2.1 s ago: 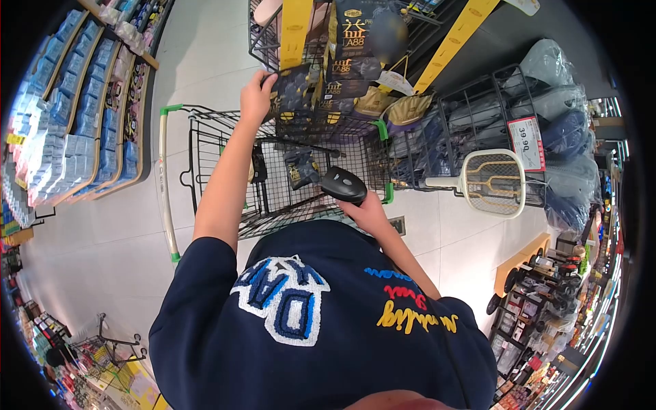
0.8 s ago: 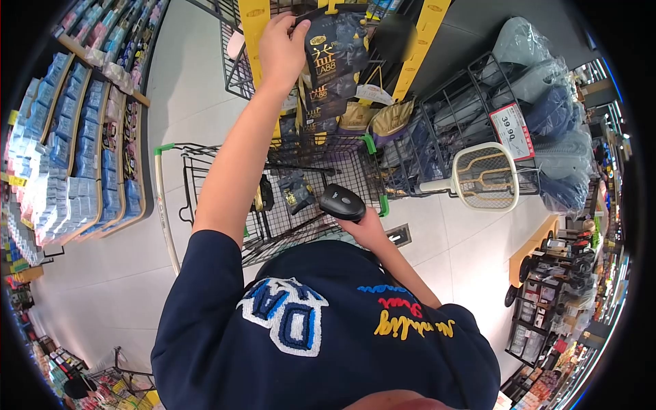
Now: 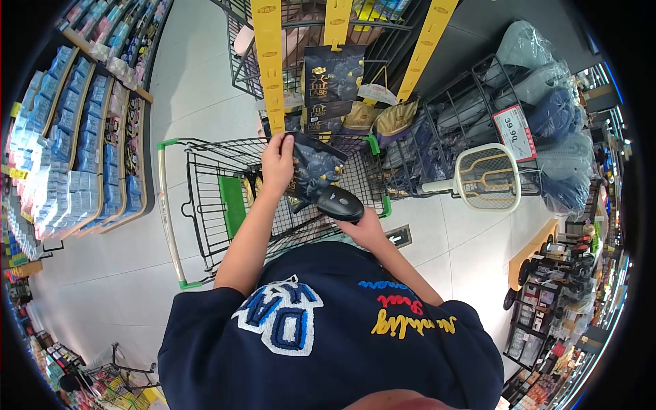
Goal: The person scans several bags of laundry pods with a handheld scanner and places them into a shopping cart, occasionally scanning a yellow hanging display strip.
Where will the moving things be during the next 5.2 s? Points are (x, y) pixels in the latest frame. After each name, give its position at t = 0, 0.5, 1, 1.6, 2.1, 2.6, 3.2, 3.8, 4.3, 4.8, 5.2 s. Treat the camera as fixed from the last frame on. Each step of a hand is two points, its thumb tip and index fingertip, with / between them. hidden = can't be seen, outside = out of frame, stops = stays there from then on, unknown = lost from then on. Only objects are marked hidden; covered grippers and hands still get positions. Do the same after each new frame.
black handheld barcode scanner: (340, 204) (351, 201) (354, 198) (353, 198) (354, 198) (357, 197) (357, 194) (380, 156) (384, 101) (390, 100) (392, 117)
yellow display strip with white header: (337, 23) (337, 23) (337, 23) (337, 23) (337, 23) (337, 23) (402, 47) (375, 62) (354, 38) (361, 45) (348, 79)
navy and gold product bag: (324, 127) (324, 127) (324, 127) (324, 127) (325, 123) (327, 119) (325, 113) (322, 144) (329, 147) (329, 165) (324, 183)
navy and gold product bag: (315, 168) (310, 198) (310, 198) hidden hidden hidden hidden hidden hidden hidden hidden
navy and gold product bag: (333, 74) (338, 72) (350, 90) (298, 201) (298, 201) (298, 201) (298, 201) (298, 201) hidden hidden hidden
navy and gold product bag: (328, 110) (328, 110) (329, 104) (331, 98) (336, 114) (312, 213) stops
left hand: (292, 136)/(293, 135) (317, 59)/(307, 52) (315, 63)/(313, 59) (314, 89)/(306, 80) (312, 103)/(310, 101) (314, 124)/(305, 110) (313, 91)/(309, 90) (304, 125)/(302, 123) (305, 130)/(302, 130) (306, 151)/(302, 150) (301, 167)/(298, 166)
right hand: (337, 222)/(337, 213) (344, 220)/(344, 210) (346, 216)/(346, 207) (344, 214)/(344, 210) (345, 214)/(345, 212) (349, 212)/(350, 208) (349, 208)/(349, 207) (365, 166)/(367, 161) (368, 107)/(370, 97) (375, 116)/(374, 104) (375, 134)/(376, 117)

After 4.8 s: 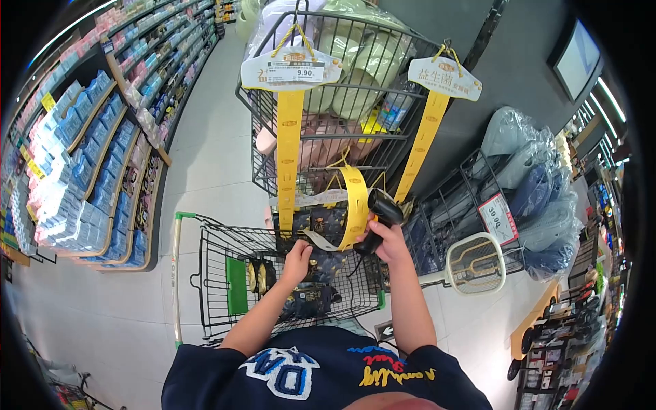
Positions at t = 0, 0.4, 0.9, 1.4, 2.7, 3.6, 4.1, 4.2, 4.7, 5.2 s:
black handheld barcode scanner: (384, 209) (385, 225) (387, 225) (383, 230) (358, 287) (357, 211) (408, 63) (404, 16) outside (407, 30)
yellow display strip with white header: (357, 200) (356, 220) (362, 217) (357, 216) (301, 274) (314, 300) (332, 240) (333, 222) (349, 163) (347, 167)
navy and gold product bag: (330, 262) (324, 278) (327, 281) (303, 281) hidden hidden hidden hidden hidden hidden
left hand: (311, 248)/(307, 247) (305, 262)/(302, 261) (311, 266)/(308, 265) (299, 282)/(299, 276) (281, 246)/(280, 225) (311, 293)/(324, 269) (334, 204)/(341, 190) (340, 171)/(346, 158) (342, 133)/(342, 128) (333, 183)/(333, 180)
right hand: (371, 224)/(371, 213) (370, 240)/(372, 224) (367, 238)/(374, 223) (363, 244)/(368, 229) (343, 298)/(342, 282) (334, 244)/(341, 225) (390, 103)/(394, 89) (392, 58)/(395, 46) (357, 11)/(365, 6) (381, 46)/(389, 46)

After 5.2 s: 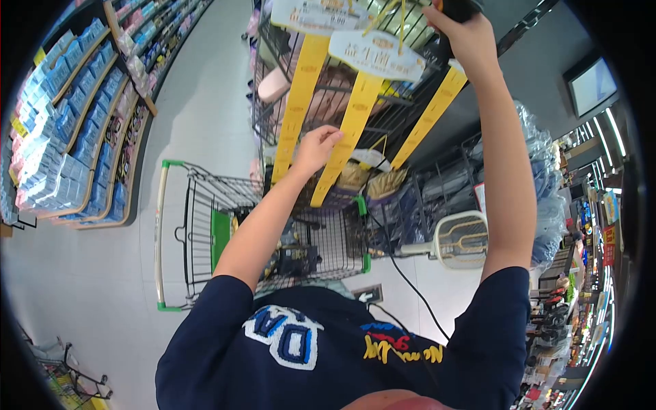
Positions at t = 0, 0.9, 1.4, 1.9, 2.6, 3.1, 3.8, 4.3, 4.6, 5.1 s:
black handheld barcode scanner: (458, 8) (366, 253) (324, 257) (289, 264) (274, 262) (280, 257) (279, 254) (317, 132) (323, 119) (298, 158)
yellow display strip with white header: (352, 125) (333, 125) (333, 125) (333, 125) (333, 121) (334, 111) (333, 119) (330, 126) (333, 134) (315, 161)
left hand: (341, 137)/(340, 135) (289, 266)/(288, 262) (292, 281)/(294, 273) (304, 301)/(304, 289) (304, 292)/(306, 281) (310, 288)/(312, 278) (309, 284)/(306, 277) (348, 173)/(338, 155) (354, 163)/(342, 166) (334, 192)/(325, 197)
right hand: (430, 14)/(436, 16) (358, 265)/(360, 265) (318, 273)/(320, 266) (294, 288)/(291, 268) (320, 142)/(330, 140) (336, 122)/(340, 127) (331, 143)/(331, 142) (326, 181)/(327, 177) (326, 200)/(323, 196) (405, 95)/(368, 89)

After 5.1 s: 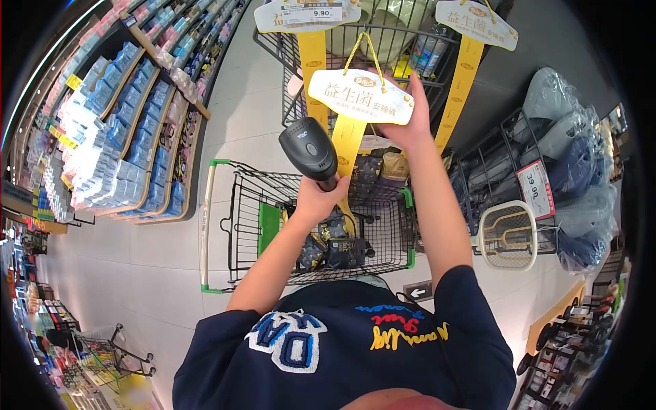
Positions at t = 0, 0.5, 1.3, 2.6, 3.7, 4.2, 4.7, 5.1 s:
black handheld barcode scanner: (309, 150) (330, 154) (350, 142) (361, 115) (341, 179) (302, 247) stops
yellow display strip with white header: (345, 152) (357, 147) (372, 135) (376, 94) (366, 133) (382, 120) (403, 113) (400, 111)
left hand: (347, 180)/(338, 185) (358, 187)/(348, 191) (369, 179)/(358, 182) (371, 153)/(363, 140) (342, 202)/(337, 192) (304, 268)/(299, 260) stops
right hand: (409, 73)/(368, 73) (355, 30)/(357, 40) (363, 29)/(365, 38) outside (359, 173)/(359, 174) (380, 147)/(380, 143) (403, 132)/(403, 127) (396, 143)/(399, 144)

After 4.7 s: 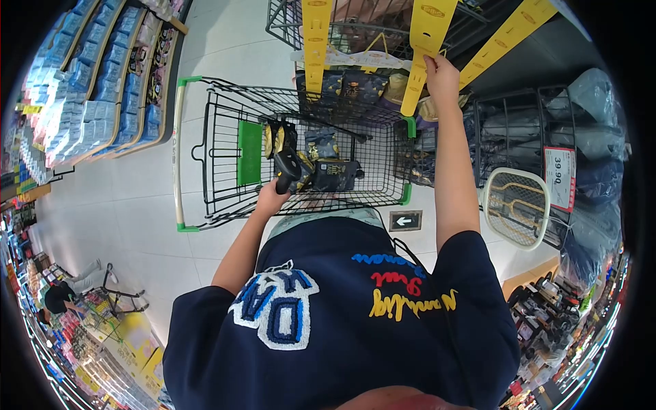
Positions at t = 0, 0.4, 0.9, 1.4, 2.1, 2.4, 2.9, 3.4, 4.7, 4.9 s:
black handheld barcode scanner: (287, 168) (290, 172) (291, 168) (296, 159) (408, 185) (422, 214) (398, 228) (329, 197) (407, 171) (441, 146)
yellow display strip with white header: (427, 36) (424, 33) (393, 23) (388, 33) stops
navy and gold product bag: hidden hidden hidden hidden (286, 170) (289, 166) (292, 163) (278, 175) (378, 152) (405, 137)
left hand: (289, 193)/(284, 184) (291, 194)/(286, 185) (294, 196)/(287, 182) (306, 184)/(301, 176) (316, 183)/(309, 177) (310, 172)/(299, 176) (308, 171)/(304, 172) (273, 186)/(281, 187) (365, 161)/(371, 164) (368, 68)/(359, 57)
right hand: (426, 57)/(427, 52) (414, 68)/(417, 69) (376, 74)/(373, 74) (331, 157)/(329, 146) (394, 195)/(394, 191) (406, 224)/(409, 220) (386, 239)/(390, 239) (327, 220)/(335, 211) (396, 180)/(408, 164) (418, 157)/(427, 145)

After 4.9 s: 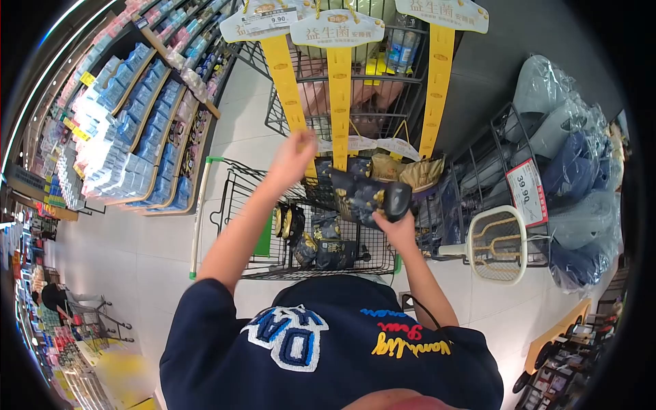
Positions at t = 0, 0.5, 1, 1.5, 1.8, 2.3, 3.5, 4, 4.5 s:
black handheld barcode scanner: (396, 201) (411, 106) (413, 100) (413, 91) (412, 90) (417, 88) (414, 93) (415, 95) (411, 101)
yellow display strip with white header: (339, 100) (342, 60) (350, 59) (358, 163) (354, 165) (352, 162) (349, 164) stops
navy and gold product bag: (359, 197) (361, 111) (362, 110) (360, 103) (359, 103) (360, 100) (359, 104) (358, 103) (358, 112)
left hand: (316, 146)/(315, 139) (337, 55)/(328, 52) (343, 47)/(343, 53) (338, 51)/(341, 56) (342, 53)/(341, 62) (342, 52)/(340, 62) (345, 61)/(346, 64) stops
right hand: (375, 213)/(384, 203) (385, 126)/(390, 119) (391, 118)/(394, 111) (391, 107)/(391, 97) (389, 106)/(390, 96) (391, 104)/(393, 95) (388, 109)/(392, 103) (388, 110)/(392, 103) (386, 119)/(390, 113)

